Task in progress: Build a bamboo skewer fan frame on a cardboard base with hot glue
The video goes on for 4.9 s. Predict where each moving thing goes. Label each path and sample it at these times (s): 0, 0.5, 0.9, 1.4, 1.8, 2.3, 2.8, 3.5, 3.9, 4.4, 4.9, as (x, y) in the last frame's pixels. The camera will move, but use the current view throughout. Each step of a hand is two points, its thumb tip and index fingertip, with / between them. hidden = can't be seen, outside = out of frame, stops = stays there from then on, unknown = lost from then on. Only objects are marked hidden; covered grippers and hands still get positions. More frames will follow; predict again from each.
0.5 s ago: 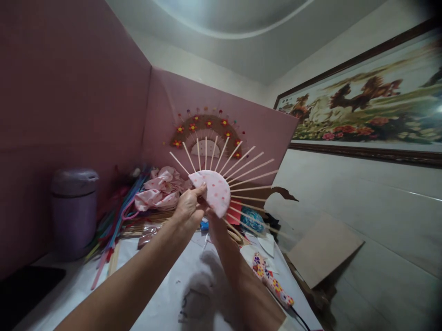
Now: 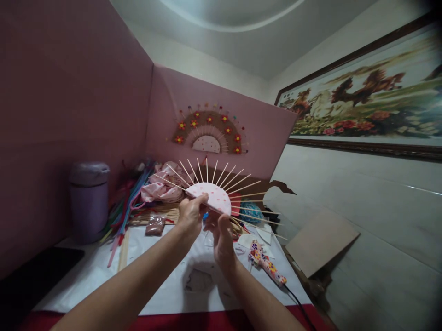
pink semicircular fan frame with bamboo skewers: (211, 198) (218, 212) (213, 217) (209, 220) (209, 221) (210, 226) (212, 232) (213, 230) (222, 220) (216, 226) (210, 231)
left hand: (210, 195)/(204, 194) (211, 232)/(209, 240) (202, 228)/(202, 227) (194, 223)/(196, 221) (199, 229)/(199, 224) (200, 228)/(201, 225) (205, 238)/(211, 227) (202, 236)/(204, 231) (204, 230)/(204, 231) (197, 230)/(204, 222) (191, 228)/(202, 218)
right hand: (223, 213)/(212, 211) (229, 220)/(225, 224) (224, 223)/(220, 229) (219, 227)/(218, 223) (217, 228)/(217, 225) (217, 231)/(215, 227) (216, 240)/(219, 228) (215, 238)/(213, 229) (224, 225)/(222, 221) (217, 230)/(213, 226) (208, 237)/(208, 229)

